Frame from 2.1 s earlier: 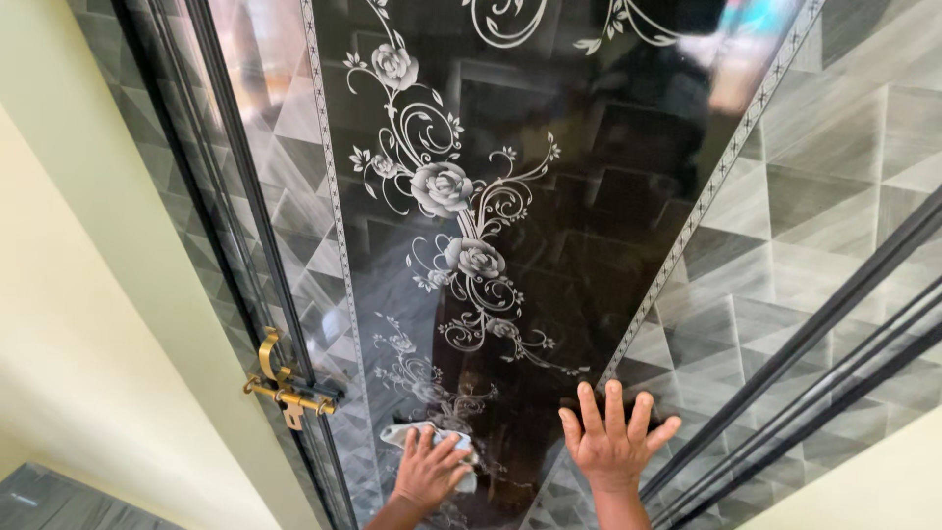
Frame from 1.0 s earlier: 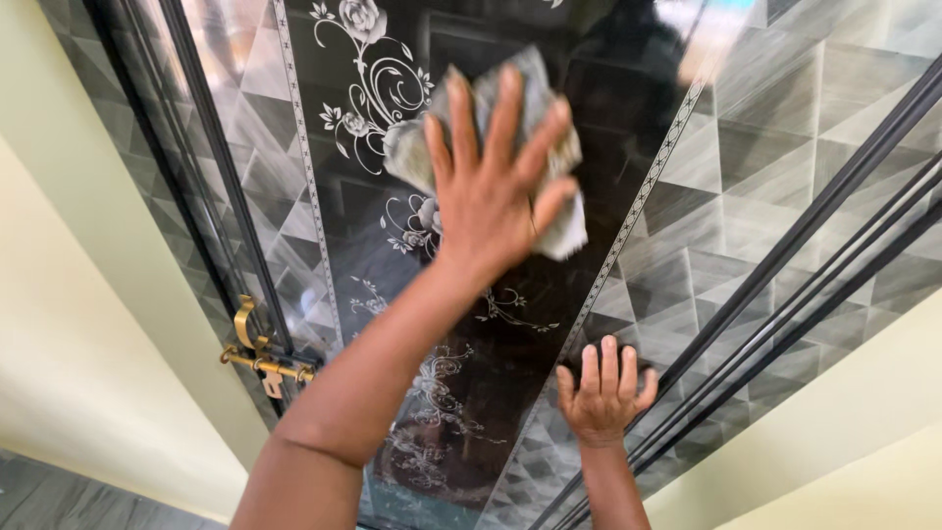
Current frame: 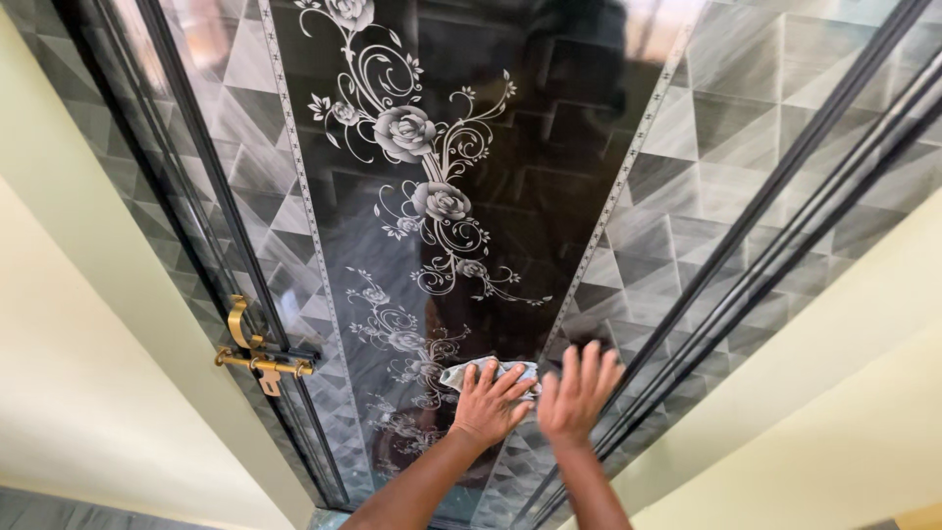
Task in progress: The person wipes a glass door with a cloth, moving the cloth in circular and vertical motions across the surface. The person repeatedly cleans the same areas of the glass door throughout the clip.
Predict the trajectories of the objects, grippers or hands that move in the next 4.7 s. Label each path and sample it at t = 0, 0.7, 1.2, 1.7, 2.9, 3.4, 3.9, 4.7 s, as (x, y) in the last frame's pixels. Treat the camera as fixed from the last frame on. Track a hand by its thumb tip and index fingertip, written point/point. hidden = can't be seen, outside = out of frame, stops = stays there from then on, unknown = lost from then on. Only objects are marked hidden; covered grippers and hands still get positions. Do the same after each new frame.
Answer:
gray-blue cleaning cloth: (490, 378) (437, 363) (467, 366) (560, 208) (553, 434) (654, 272) (826, 63) (605, 382)
left hand: (530, 406)/(533, 377) (450, 383)/(470, 355) (425, 344)/(462, 328) (412, 296)/(403, 267) (419, 287)/(406, 257) (417, 286)/(405, 256) (412, 294)/(400, 265) (415, 293)/(402, 266)
right hand: (552, 374)/(573, 351) (443, 417)/(468, 380) (418, 391)/(444, 351) (492, 223)/(530, 171) (523, 451)/(519, 423) (598, 282)/(629, 243) (756, 29)/outside (568, 382)/(592, 359)

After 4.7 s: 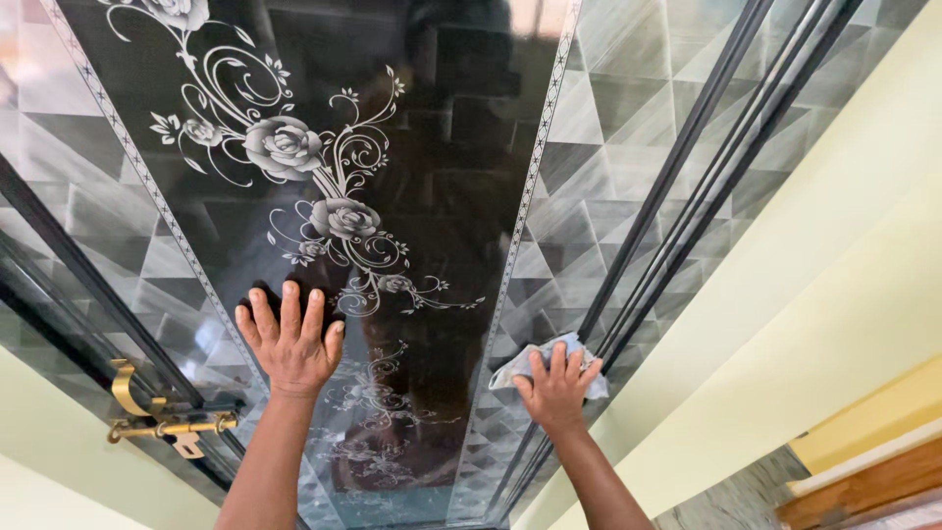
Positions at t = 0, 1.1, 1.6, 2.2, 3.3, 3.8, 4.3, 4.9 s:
gray-blue cleaning cloth: (551, 370) (696, 100) (634, 238) (526, 417) (600, 47) (478, 319) (458, 381) (446, 327)
left hand: (339, 318)/(318, 291) (336, 323)/(317, 295) (334, 318)/(313, 291) (336, 317)/(315, 289) (334, 325)/(316, 298) (438, 415)/(426, 389) (475, 429)/(456, 392) (497, 334)/(470, 302)
right hand: (516, 376)/(535, 349) (641, 84)/(704, 16) (586, 237)/(641, 197) (499, 428)/(517, 399) (525, 74)/outside (445, 337)/(450, 300) (443, 397)/(439, 370) (511, 327)/(523, 292)

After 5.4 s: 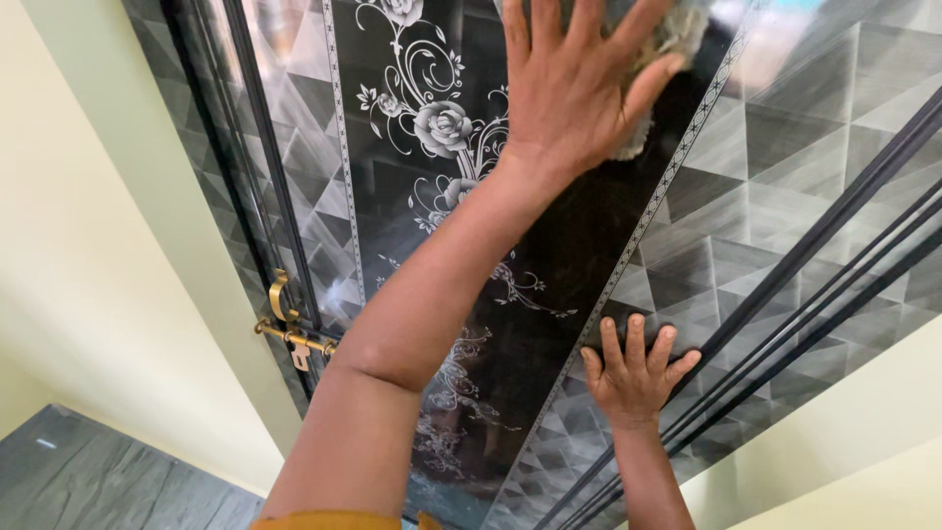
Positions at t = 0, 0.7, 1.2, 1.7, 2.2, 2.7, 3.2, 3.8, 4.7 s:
gray-blue cleaning cloth: (611, 59) (536, 351) (483, 383) (503, 119) (485, 212) (485, 369) (441, 327) (398, 61) (417, 369)
left hand: (678, 72)/outside (561, 386)/(578, 364) (503, 409)/(510, 385) (557, 169)/(555, 107) (532, 250)/(530, 203) (502, 395)/(513, 374) (473, 354)/(472, 324) (471, 113)/(449, 44) (447, 395)/(443, 369)
right hand: (586, 349)/(609, 317) (596, 356)/(612, 327) (595, 348)/(614, 318) (592, 348)/(610, 320) (591, 350)/(612, 319) (591, 352)/(613, 321) (589, 353)/(610, 322) (588, 356)/(610, 327) (596, 364)/(620, 333)

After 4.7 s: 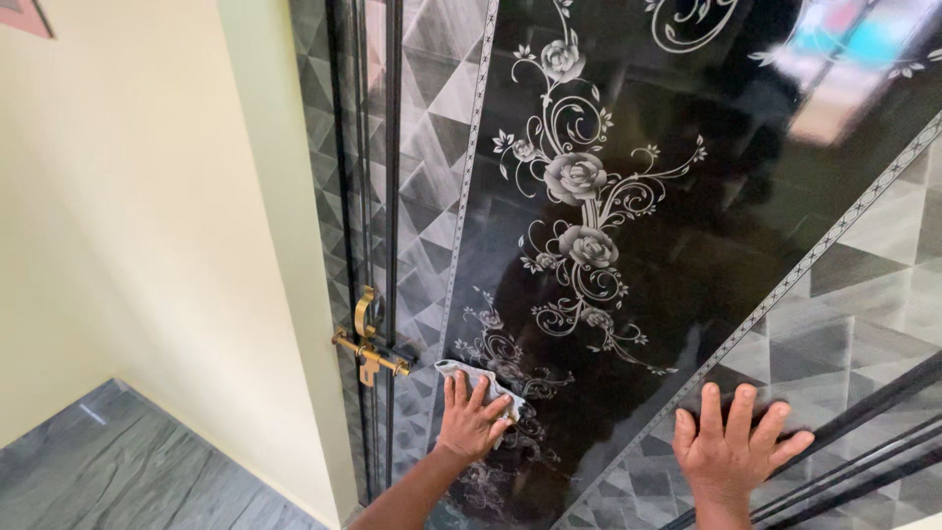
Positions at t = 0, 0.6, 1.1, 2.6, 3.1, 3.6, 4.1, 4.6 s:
gray-blue cleaning cloth: (481, 390) (432, 235) (393, 173) (456, 82) (524, 307) (496, 429) (551, 214) (610, 193)
left hand: (509, 422)/(507, 394) (483, 259)/(463, 216) (432, 179)/(401, 140) (512, 81)/(483, 28) (566, 341)/(559, 308) (516, 457)/(521, 432) (597, 253)/(594, 205) (661, 244)/(662, 189)

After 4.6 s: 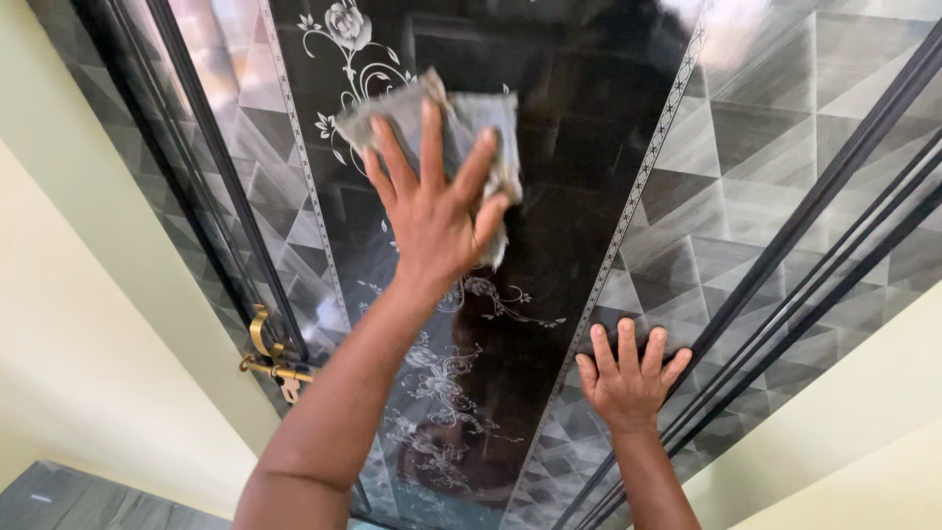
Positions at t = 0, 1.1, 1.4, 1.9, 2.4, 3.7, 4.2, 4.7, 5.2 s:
gray-blue cleaning cloth: (436, 155) (500, 410) (486, 406) (569, 163) (585, 209) (610, 359) (696, 159) (552, 371) (482, 450)
left hand: (501, 196)/(487, 139) (497, 447)/(511, 411) (438, 441)/(453, 414) (332, 315)/(319, 286) (332, 326)/(319, 294) (332, 320)/(320, 291) (329, 326)/(318, 295) (329, 330)/(316, 302) (325, 330)/(314, 304)
right hand: (580, 353)/(597, 324) (462, 463)/(489, 420) (456, 427)/(487, 393) (509, 164)/(570, 102) (537, 196)/(628, 151) (586, 340)/(647, 330) (626, 135)/(729, 68) (499, 383)/(527, 353) (484, 456)/(450, 440)

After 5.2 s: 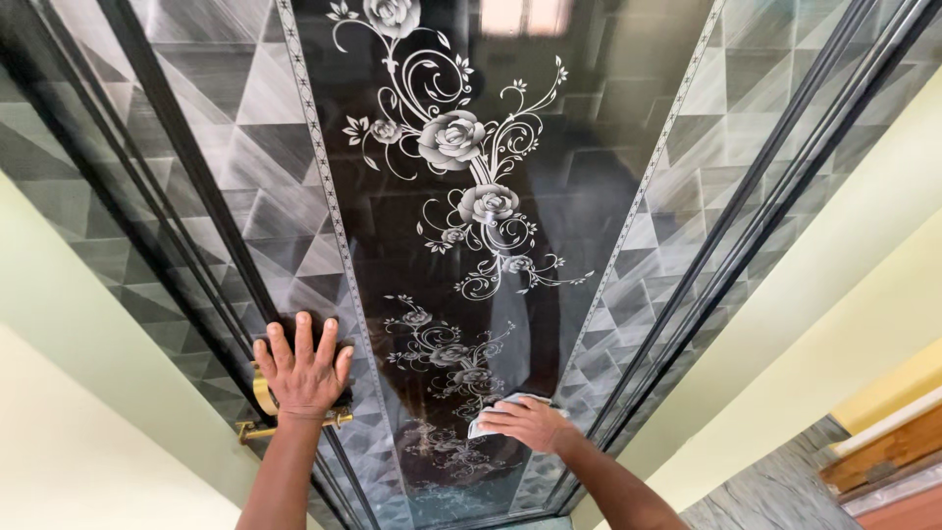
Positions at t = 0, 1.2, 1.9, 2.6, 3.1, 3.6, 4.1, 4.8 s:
gray-blue cleaning cloth: (512, 417) (447, 348) (481, 372) (350, 255) (332, 379) (222, 131) (248, 340) (392, 102)
left hand: (349, 343)/(332, 318) (344, 365)/(329, 340) (346, 372)/(329, 345) (313, 399)/(300, 371) (285, 407)/(271, 390) (279, 406)/(248, 395) (272, 410)/(229, 407) (334, 324)/(306, 290)
right hand: (514, 422)/(481, 418) (432, 382)/(408, 358) (477, 403)/(446, 388) (326, 303)/(290, 255) (325, 411)/(283, 395) (178, 202)/(122, 111) (242, 388)/(182, 363) (332, 174)/(329, 73)

